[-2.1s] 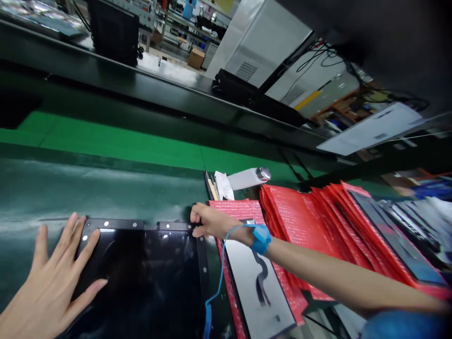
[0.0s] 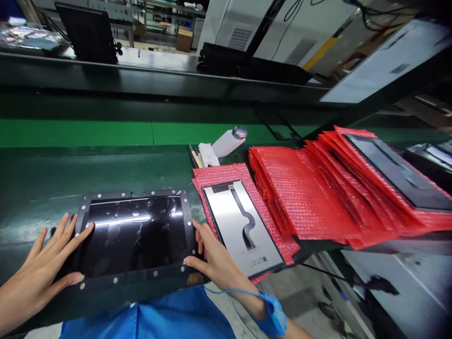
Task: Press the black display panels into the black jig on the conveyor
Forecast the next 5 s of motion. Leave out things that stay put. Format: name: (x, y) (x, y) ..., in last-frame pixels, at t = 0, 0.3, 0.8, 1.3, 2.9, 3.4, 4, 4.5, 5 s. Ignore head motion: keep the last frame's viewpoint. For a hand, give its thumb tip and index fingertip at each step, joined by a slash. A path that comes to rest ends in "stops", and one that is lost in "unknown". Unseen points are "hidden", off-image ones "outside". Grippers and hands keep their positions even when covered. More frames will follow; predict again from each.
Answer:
black glossy display panel: (134, 234) (134, 233) (134, 232) (133, 240) (145, 230) (97, 114) (17, 133) outside outside
right hand: (188, 258)/(189, 218) (190, 260)/(192, 212) (182, 252)/(191, 214) (176, 252)/(187, 217) (131, 197)/(137, 190) (97, 90)/(98, 87) outside outside outside

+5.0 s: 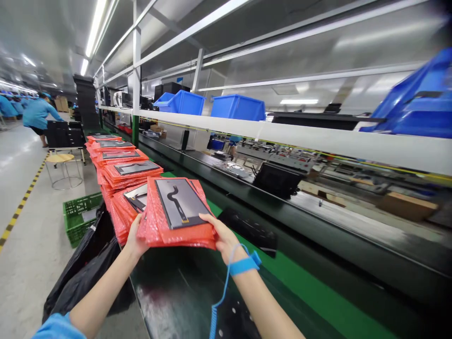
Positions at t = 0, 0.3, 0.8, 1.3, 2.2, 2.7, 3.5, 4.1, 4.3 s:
stack of silver-backed display panels with flex cables: (182, 202) (200, 236) (209, 242) (209, 249) (206, 243) (213, 243) (208, 244) (208, 252) (208, 252)
bunch of red bubble-wrap sleeves: (177, 217) (196, 249) (216, 213) (215, 212) (209, 209) (221, 208) (215, 206) (217, 208) (216, 210)
left hand: (149, 209)/(157, 208) (183, 234)/(181, 223) (194, 222)/(192, 214) (199, 216)/(179, 177) (221, 203)/(215, 208) (234, 199)/(236, 202) (237, 205)/(234, 207) (240, 190)/(238, 194) (249, 210)/(241, 195)
right hand: (199, 212)/(196, 214) (222, 261)/(221, 254) (216, 252)/(219, 247) (215, 249)/(219, 243) (217, 246)/(231, 224) (220, 247)/(232, 232) (221, 247)/(229, 237) (221, 249)/(226, 237) (220, 250)/(225, 240)

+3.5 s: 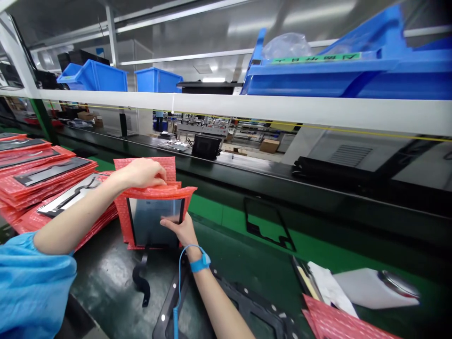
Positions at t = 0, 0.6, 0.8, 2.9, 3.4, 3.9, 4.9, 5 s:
stack of silver-backed display panels with flex cables: (155, 222) (157, 228) (157, 229) (154, 215) (152, 211) (135, 211) stops
bunch of red bubble-wrap sleeves: (152, 186) (153, 187) (153, 189) (23, 311) (23, 311) (23, 311) hidden hidden
left hand: (164, 179)/(163, 182) (159, 165)/(161, 169) (170, 180)/(165, 169) (20, 258)/(11, 251) (140, 211)/(133, 193) (130, 214)/(128, 209) (130, 207)/(127, 204) (131, 207)/(127, 204)
right hand: (160, 221)/(168, 208) (160, 222)/(166, 210) (159, 224)/(165, 213) (158, 217)/(165, 215) (156, 225)/(171, 211) (139, 250)/(159, 224) (173, 203)/(171, 206) (175, 208)/(173, 211)

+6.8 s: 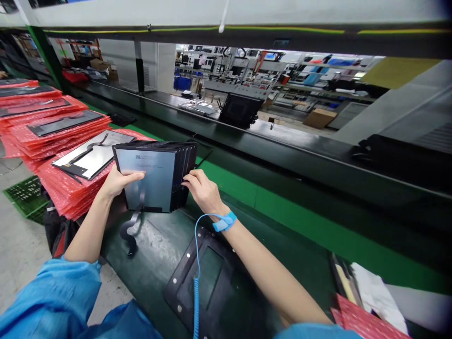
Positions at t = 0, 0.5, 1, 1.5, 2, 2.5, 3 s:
thin clear peel-off strips: (182, 183) (181, 199) (178, 184) (174, 187) (171, 194) (171, 190) (246, 249)
right hand: (184, 181)/(183, 179) (182, 192)/(183, 194) (180, 183)/(180, 185) (178, 184)/(175, 182) (177, 193)/(175, 194) (173, 189)/(173, 192) (264, 253)/(258, 251)

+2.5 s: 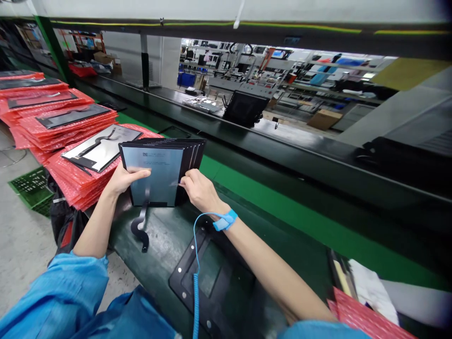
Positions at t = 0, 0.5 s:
thin clear peel-off strips: (179, 185) (253, 242)
right hand: (181, 184)/(181, 186) (271, 245)/(265, 244)

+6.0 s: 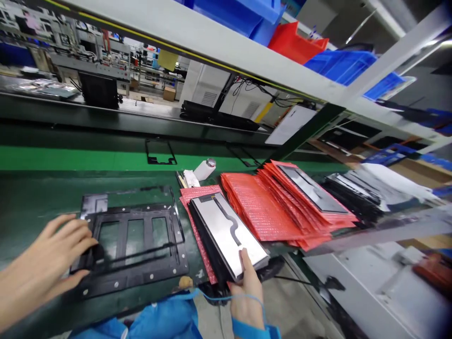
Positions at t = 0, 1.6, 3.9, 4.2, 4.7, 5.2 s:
stack of silver-backed display panels with flex cables: (226, 234) (213, 223) stops
black display panel with wrinkled film: hidden (144, 239) (139, 242) (135, 240) stops
left hand: (88, 262)/(96, 243) (92, 260)/(99, 230) (93, 269)/(103, 229) (98, 261)/(103, 231) (107, 238)/(106, 208) (85, 273)/(96, 236)
right hand: (239, 245)/(240, 244) (172, 221)/(182, 204) (164, 227)/(176, 213) (174, 220)/(172, 210) (177, 220)/(165, 209) (184, 262)/(180, 222)

